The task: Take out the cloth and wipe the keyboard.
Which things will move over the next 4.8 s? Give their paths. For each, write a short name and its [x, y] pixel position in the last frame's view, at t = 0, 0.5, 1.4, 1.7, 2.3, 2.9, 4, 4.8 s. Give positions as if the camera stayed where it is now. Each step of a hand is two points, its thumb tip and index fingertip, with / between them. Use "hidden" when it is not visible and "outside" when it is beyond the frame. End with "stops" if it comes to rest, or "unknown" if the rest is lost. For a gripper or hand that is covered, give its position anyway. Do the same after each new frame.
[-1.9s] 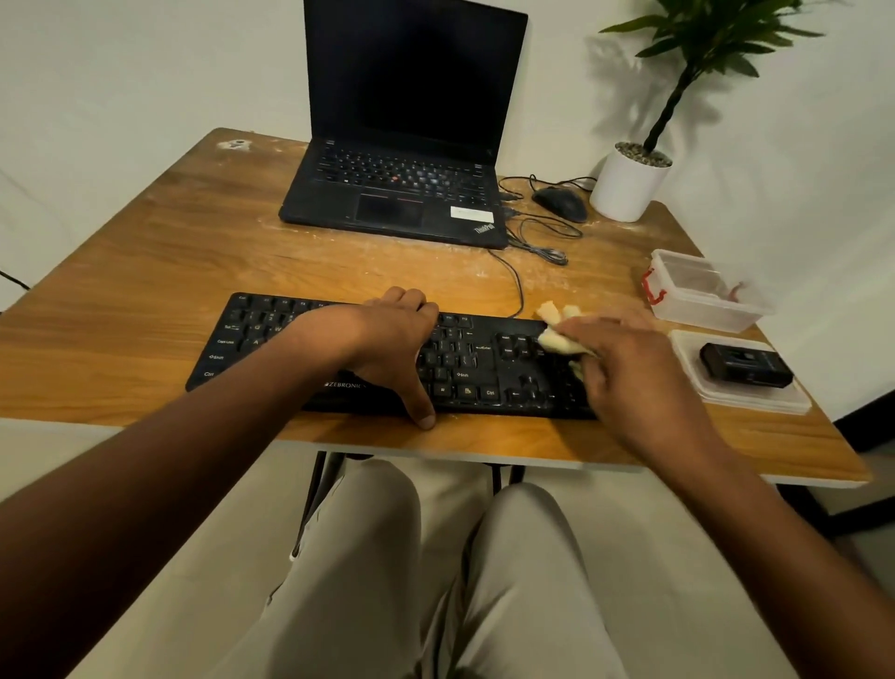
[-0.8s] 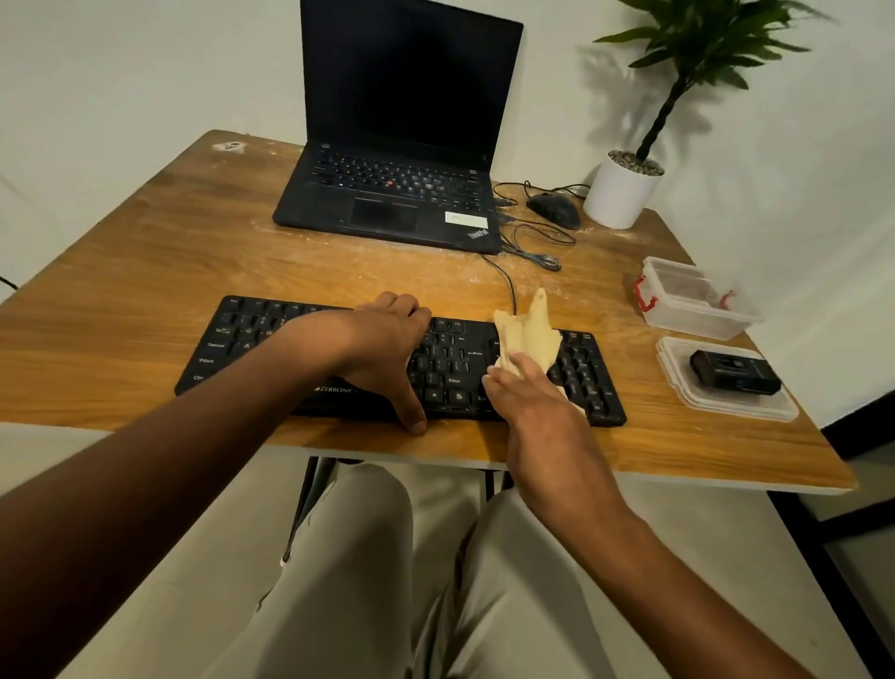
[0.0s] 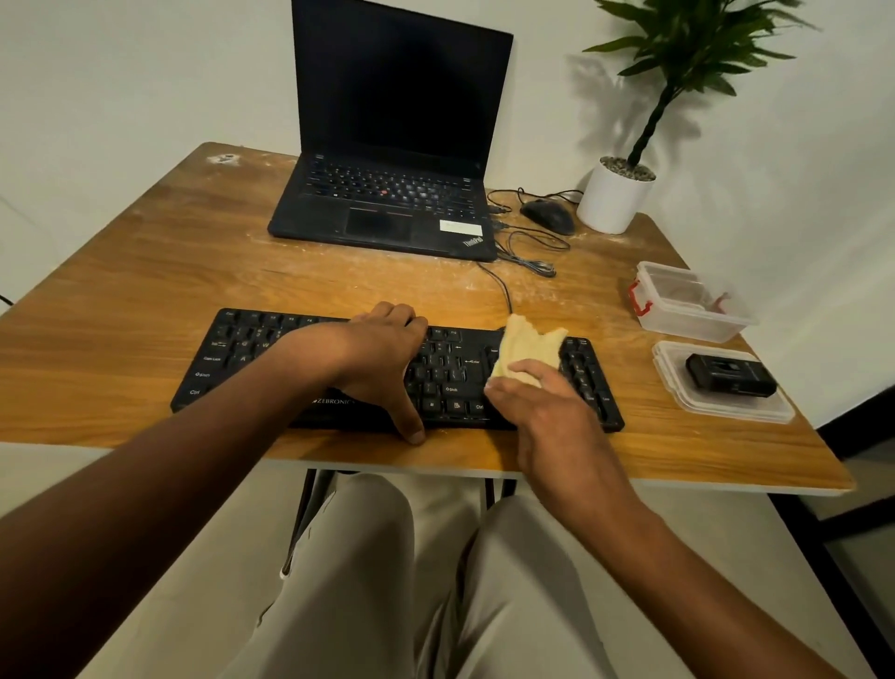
pale yellow cloth: [527, 349] [528, 346] [507, 369] [503, 341] [572, 314] [575, 383] [567, 315] [562, 320]
left hand: [418, 437]/[429, 322] [417, 438]/[429, 322] [418, 439]/[429, 330] [417, 437]/[428, 327] [417, 439]/[429, 324] [419, 437]/[431, 317] [527, 439]/[518, 334] [524, 438]/[519, 329]
right hand: [533, 429]/[492, 394] [529, 423]/[494, 396] [536, 415]/[488, 399] [508, 384]/[468, 364] [598, 317]/[575, 278] [599, 397]/[569, 363] [596, 321]/[569, 299] [589, 348]/[565, 328]

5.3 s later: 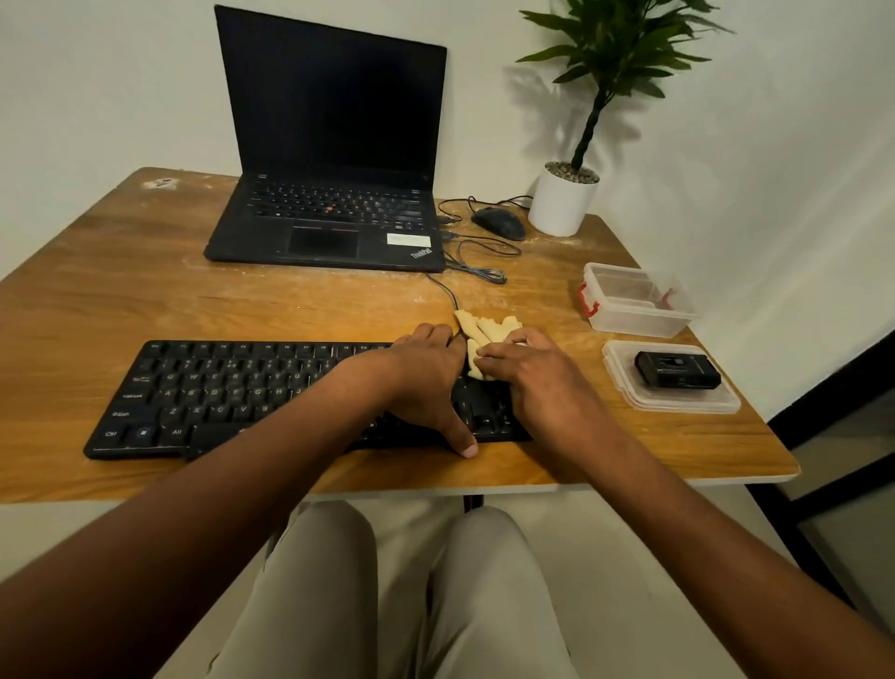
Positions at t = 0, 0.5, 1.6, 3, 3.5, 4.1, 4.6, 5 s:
pale yellow cloth: [484, 336] [521, 338] [565, 352] [518, 371] [506, 346] [566, 336] [541, 375] [525, 333]
right hand: [505, 379]/[475, 359] [551, 344]/[524, 325] [595, 348]/[564, 326] [548, 446]/[509, 423] [535, 348]/[504, 330] [613, 325]/[577, 300] [562, 422]/[522, 396] [558, 333]/[525, 309]

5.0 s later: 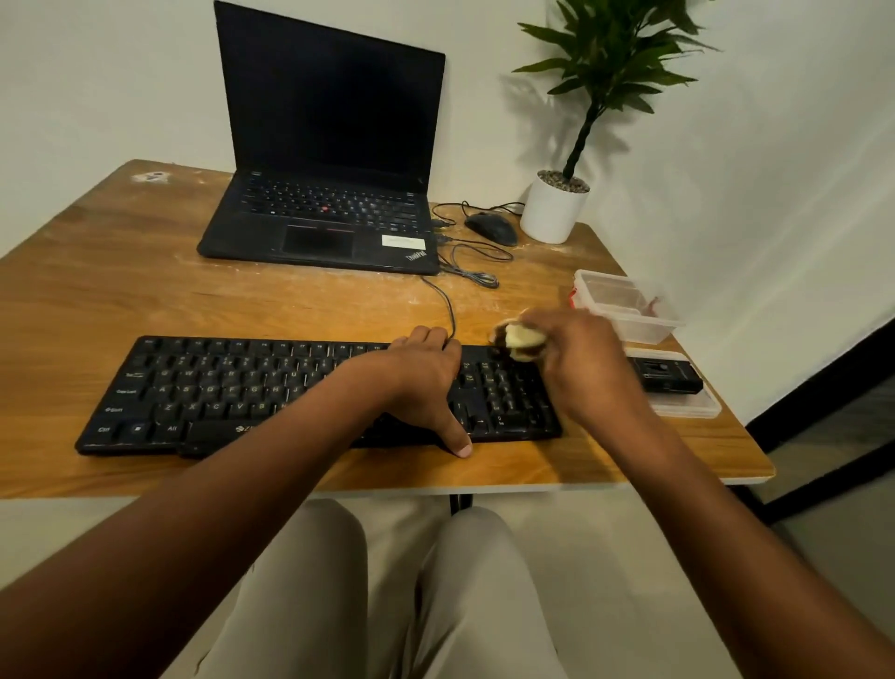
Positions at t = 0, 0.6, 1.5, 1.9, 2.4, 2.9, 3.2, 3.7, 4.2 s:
pale yellow cloth: [520, 337] [530, 368] [489, 370] [538, 397] [490, 335] [521, 390] [514, 295] [509, 412] [514, 310]
right hand: [552, 337]/[520, 314] [575, 379]/[538, 339] [521, 376]/[489, 345] [578, 425]/[534, 413] [524, 360]/[493, 330] [570, 405]/[526, 390] [547, 303]/[519, 275] [558, 440]/[515, 434] [553, 328]/[518, 295]

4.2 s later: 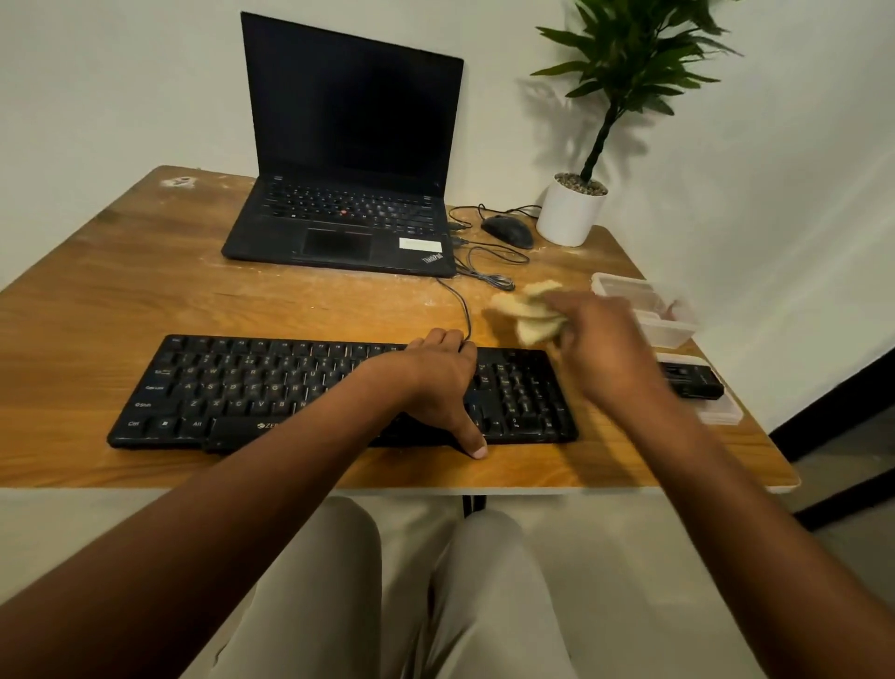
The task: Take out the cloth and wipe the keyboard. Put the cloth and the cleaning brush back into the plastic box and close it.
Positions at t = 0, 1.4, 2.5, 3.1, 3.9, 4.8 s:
pale yellow cloth: [530, 312] [530, 348] [500, 327] [509, 322] [519, 308] [627, 262]
left hand: [479, 450]/[475, 342] [507, 335]/[510, 319] [468, 350]/[469, 292] [456, 310]/[459, 299] [472, 301]/[469, 292] [543, 278]/[537, 279]
right hand: [570, 330]/[534, 297] [543, 305]/[525, 285] [504, 353]/[507, 286] [522, 308]/[512, 299] [516, 308]/[508, 309] [582, 285]/[572, 285]

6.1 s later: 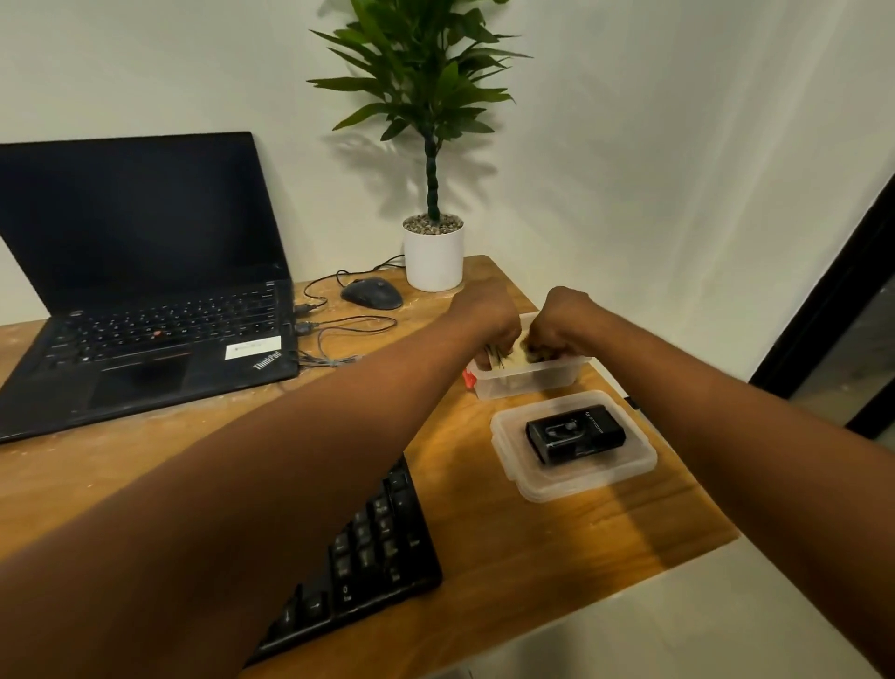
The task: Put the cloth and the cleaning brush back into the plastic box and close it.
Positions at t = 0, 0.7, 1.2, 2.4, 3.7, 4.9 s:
pale yellow cloth: [516, 356] [575, 406] stops
black rectangular cleaning brush: [575, 434] [575, 434] [583, 441] [537, 326] [523, 341] [523, 341]
left hand: [509, 354]/[500, 340] [511, 340]/[499, 304] [576, 434]/[549, 370] [519, 344]/[515, 320] [568, 382]/[546, 320] [561, 495]/[534, 405]
right hand: [526, 344]/[543, 337] [552, 332]/[559, 314] [608, 434]/[588, 372] [561, 349]/[545, 310] [587, 379]/[577, 302] [613, 485]/[573, 382]

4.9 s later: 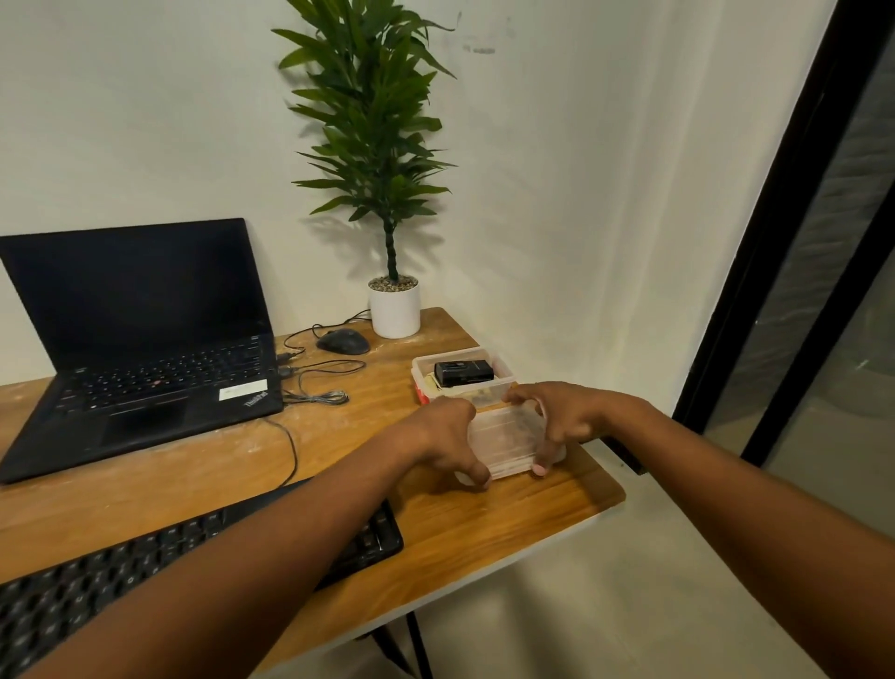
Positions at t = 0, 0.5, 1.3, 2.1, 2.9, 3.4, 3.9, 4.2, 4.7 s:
clear plastic lid: [505, 440] [477, 353] [466, 370] [468, 370] [468, 370] [465, 369] [471, 368] [455, 353] [448, 353]
clear plastic box with red latches: [463, 381] [463, 381] [463, 381] [455, 379] [454, 379] [449, 378] [456, 377] [441, 360] [432, 362]
left hand: [492, 479]/[473, 417] [461, 377]/[451, 331] [452, 393]/[438, 349] [450, 388]/[433, 345] [450, 391]/[438, 348] [456, 392]/[420, 373] [455, 385]/[430, 368] [441, 374]/[418, 350] [430, 367]/[395, 347]
right hand: [533, 471]/[504, 399] [500, 380]/[484, 328] [488, 387]/[472, 343] [495, 360]/[497, 362] [496, 362]/[503, 362] [491, 361]/[504, 361] [497, 365]/[503, 363] [484, 350]/[490, 346] [465, 337]/[483, 331]

